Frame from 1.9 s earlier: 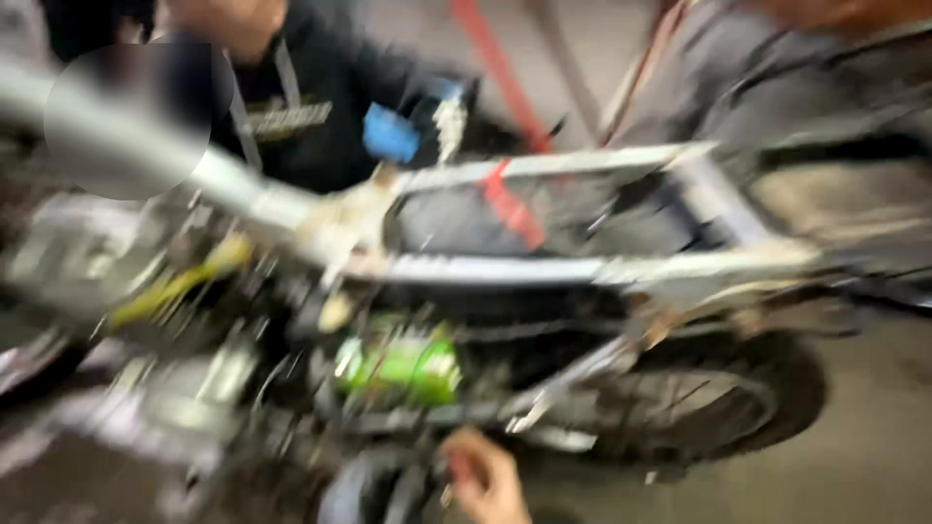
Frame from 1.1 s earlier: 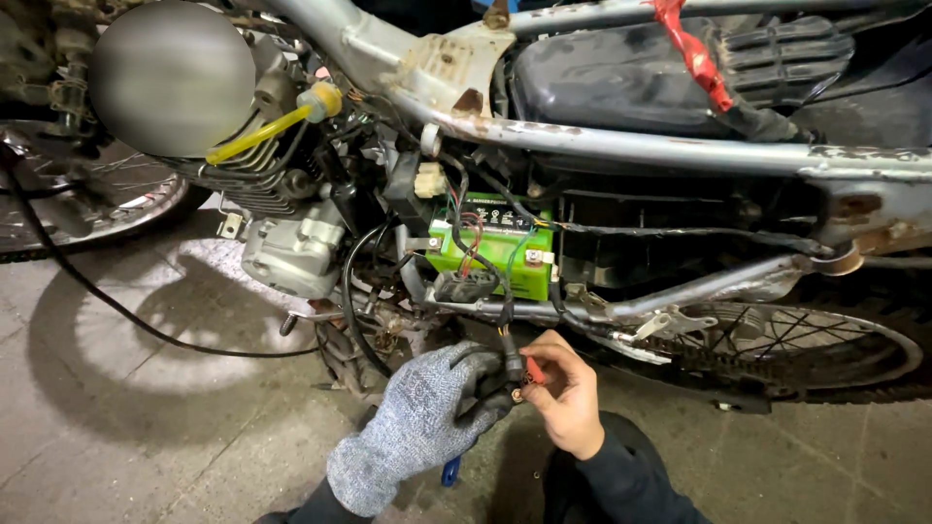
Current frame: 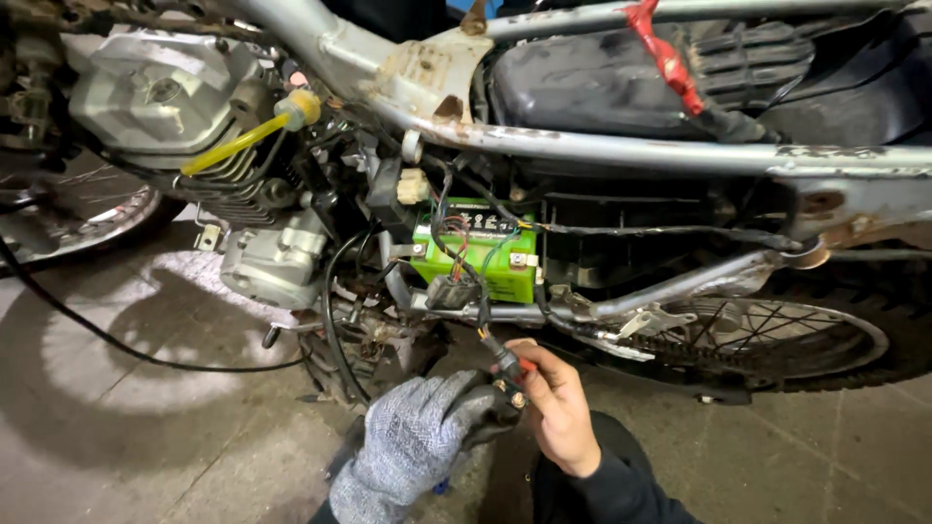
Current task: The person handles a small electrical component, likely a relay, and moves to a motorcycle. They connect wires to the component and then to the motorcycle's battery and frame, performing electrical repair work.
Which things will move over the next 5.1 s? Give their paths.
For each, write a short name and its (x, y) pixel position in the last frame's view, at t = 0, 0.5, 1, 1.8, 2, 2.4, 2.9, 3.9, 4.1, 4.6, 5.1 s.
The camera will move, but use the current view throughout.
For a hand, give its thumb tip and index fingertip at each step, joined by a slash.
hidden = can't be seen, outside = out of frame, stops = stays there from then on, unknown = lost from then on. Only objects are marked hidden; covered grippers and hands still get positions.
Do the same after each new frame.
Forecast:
starter relay with red connector: (514, 381) (527, 358) (538, 302) (563, 317) (554, 324) (538, 304) (543, 314) (536, 337) (544, 349) (550, 307) (588, 258)
short black cable with metal terminal lug: (578, 303) (624, 337) (609, 324) (587, 331) (585, 325) (625, 284) (627, 287) (624, 290) (625, 295) (625, 295) (602, 303)
left hand: (470, 428)/(485, 395) (486, 411)/(487, 372) (510, 363)/(502, 324) (520, 358)/(526, 338) (524, 363)/(515, 345) (503, 324)/(497, 321) (527, 347)/(510, 330) (514, 379)/(500, 337) (512, 403)/(500, 341) (543, 369)/(509, 314) (544, 330)/(555, 254)
right hand: (533, 374)/(506, 360) (614, 350)/(580, 335) (620, 344)/(600, 341) (579, 361)/(584, 377) (591, 350)/(586, 365) (629, 301)/(610, 311) (593, 310)/(638, 287) (593, 324)/(617, 277) (599, 356)/(654, 331) (590, 373)/(629, 349) (615, 328)/(621, 295)

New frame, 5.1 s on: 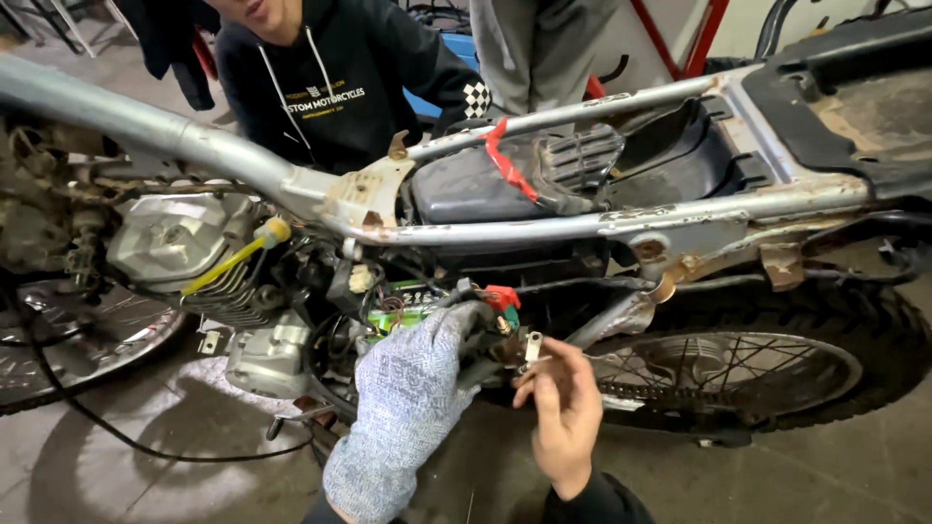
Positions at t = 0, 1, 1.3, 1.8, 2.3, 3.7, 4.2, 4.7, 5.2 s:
starter relay with red connector: (501, 311) (521, 317) (512, 323) (510, 331) (513, 326) (524, 336) (523, 340) (520, 349) (522, 353)
small metal nut: hidden hidden hidden hidden hidden hidden hidden outside (582, 519)
left hand: (476, 379)/(469, 312) (506, 361)/(504, 308) (513, 374)/(498, 321) (453, 416)/(449, 385) (527, 415)/(537, 374) (510, 398)/(512, 360) (501, 407)/(509, 368) (503, 399)/(504, 377) (499, 413)/(504, 387)
right hand: (546, 371)/(549, 340) (524, 371)/(536, 317) (528, 383)/(531, 322) (516, 378)/(531, 329) (501, 372)/(533, 326) (507, 376)/(538, 347) (529, 403)/(566, 385) outside outside

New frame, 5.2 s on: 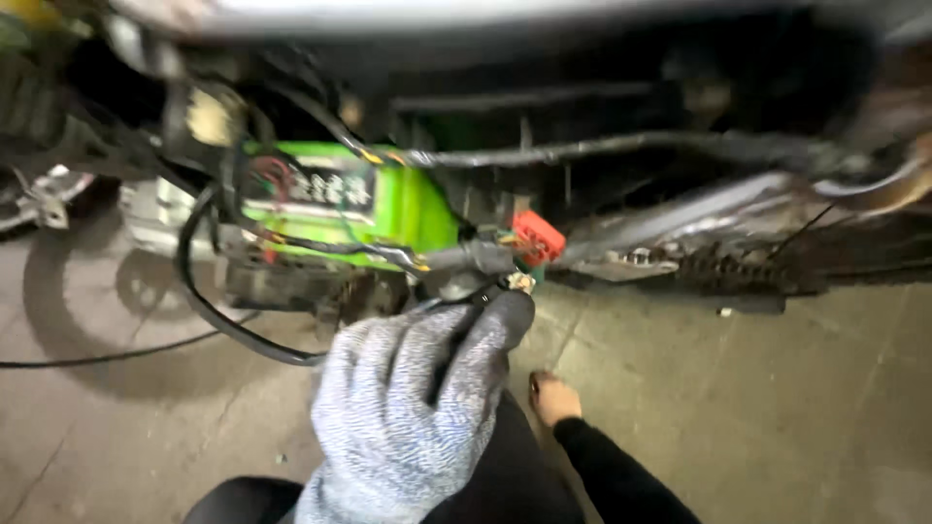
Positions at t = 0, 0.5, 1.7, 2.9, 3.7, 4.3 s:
small metal nut: (580, 380) (590, 344) (538, 270) (543, 270) (522, 291) (522, 278)
left hand: (488, 347)/(496, 316) (494, 350)/(496, 307) (500, 355)/(498, 327) (501, 354)/(491, 336) (480, 362)/(468, 312) (490, 368)/(475, 317)
right hand: (531, 386)/(535, 380) (603, 348)/(604, 335) (543, 279)/(550, 261) (560, 296)/(573, 270) (550, 298)/(521, 180) (538, 287)/(505, 192)

